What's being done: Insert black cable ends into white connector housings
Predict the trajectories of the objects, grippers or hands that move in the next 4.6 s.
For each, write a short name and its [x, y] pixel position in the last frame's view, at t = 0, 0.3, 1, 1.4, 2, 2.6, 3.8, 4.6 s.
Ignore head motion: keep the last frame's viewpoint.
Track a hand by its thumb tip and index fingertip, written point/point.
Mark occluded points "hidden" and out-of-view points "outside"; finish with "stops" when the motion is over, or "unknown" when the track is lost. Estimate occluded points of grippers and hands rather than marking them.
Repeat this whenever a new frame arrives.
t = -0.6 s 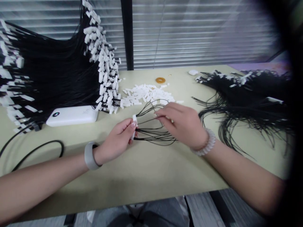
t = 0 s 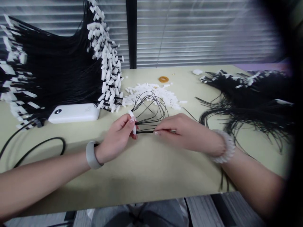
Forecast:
black cable bundle with white connectors: [150, 117] [152, 119] [156, 121] [156, 123] [152, 127] [153, 130] [148, 111] [155, 119]
left hand: [134, 119]/[135, 128] [139, 123]/[138, 132] [138, 122]/[139, 131] [138, 123]/[138, 132] [140, 124]/[140, 133] [142, 127]/[140, 137] [128, 114]/[131, 122] [140, 126]/[139, 134]
right hand: [159, 132]/[159, 138] [151, 136]/[152, 138] [210, 83]/[209, 71] [197, 87]/[207, 67] [156, 129]/[156, 130] [155, 130]/[155, 134] [175, 127]/[178, 132] [155, 139]/[161, 147]

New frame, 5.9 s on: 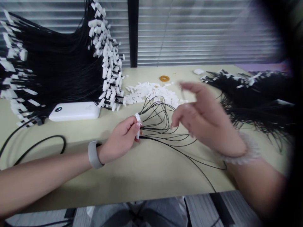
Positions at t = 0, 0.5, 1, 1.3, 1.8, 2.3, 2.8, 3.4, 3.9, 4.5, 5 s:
black cable bundle with white connectors: [156, 124] [152, 129] [152, 129] [152, 129] [153, 129] [152, 129] [152, 130] [154, 119] [151, 114] stops
left hand: [140, 123]/[141, 131] [143, 125]/[142, 134] [144, 126]/[142, 136] [145, 127]/[143, 135] [145, 126]/[143, 136] [145, 127]/[143, 135] [146, 128]/[144, 136] [137, 118]/[137, 126] [134, 115]/[134, 123] [138, 118]/[137, 128] [138, 118]/[137, 128]

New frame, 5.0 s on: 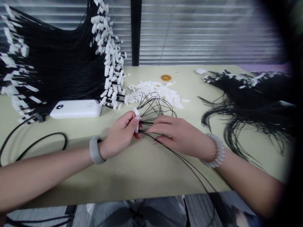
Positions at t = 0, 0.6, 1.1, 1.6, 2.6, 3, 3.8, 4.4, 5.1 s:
black cable bundle with white connectors: [152, 115] [154, 116] [155, 116] [158, 120] [154, 127] [154, 127] [156, 130] [155, 122] [153, 110]
left hand: [140, 117]/[138, 127] [141, 118]/[140, 126] [140, 118]/[140, 127] [141, 119]/[140, 128] [144, 124]/[142, 132] [144, 124]/[143, 132] [146, 127]/[144, 134] [141, 119]/[140, 127] [132, 109]/[133, 116]
right hand: [158, 136]/[149, 133] [156, 137]/[158, 141] [175, 119]/[172, 120] [236, 72]/[247, 47] [159, 128]/[159, 131] [159, 128]/[159, 130] [156, 127]/[156, 131] [162, 119]/[159, 119] [186, 111]/[185, 114]

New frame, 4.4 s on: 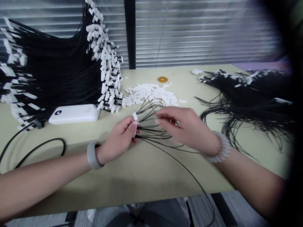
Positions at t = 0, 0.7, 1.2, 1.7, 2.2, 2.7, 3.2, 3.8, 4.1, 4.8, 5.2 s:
black cable bundle with white connectors: [152, 124] [150, 112] [152, 115] [152, 131] [152, 131] [153, 134] [150, 122] [148, 116] [152, 121] [154, 134] [155, 134]
left hand: [139, 122]/[138, 130] [129, 113]/[131, 119] [130, 114]/[132, 121] [138, 122]/[141, 129] [139, 122]/[140, 130] [142, 125]/[141, 133] [133, 116]/[135, 123] [131, 115]/[133, 122] [135, 118]/[136, 127] [143, 128]/[141, 136] [144, 128]/[143, 136]
right hand: [159, 121]/[156, 121] [183, 112]/[183, 115] [218, 76]/[218, 59] [159, 122]/[157, 124] [158, 126]/[155, 126] [154, 130]/[153, 130] [162, 118]/[162, 118] unknown

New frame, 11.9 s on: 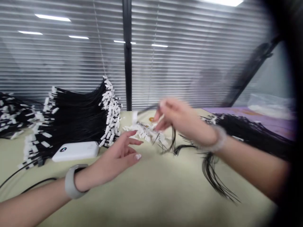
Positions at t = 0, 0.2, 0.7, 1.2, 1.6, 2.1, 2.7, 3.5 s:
black cable bundle with white connectors: [163, 123] [148, 150] [143, 148] [165, 165] [159, 171] [160, 172] [155, 181] [157, 185]
small white connector housing: hidden hidden hidden hidden hidden [139, 142] [143, 168] [139, 174]
left hand: [139, 154]/[139, 136] [136, 147]/[135, 146] [126, 147]/[128, 148] [135, 164]/[135, 167] [140, 170]/[141, 170] [139, 170]/[145, 167] [142, 178]/[139, 185] [141, 180]/[139, 180]
right hand: [155, 115]/[152, 122] [142, 133]/[143, 142] [155, 152]/[151, 154] [170, 146]/[167, 144] [129, 142]/[128, 138] [138, 140]/[134, 136] [144, 162]/[145, 168] [141, 170]/[138, 171]

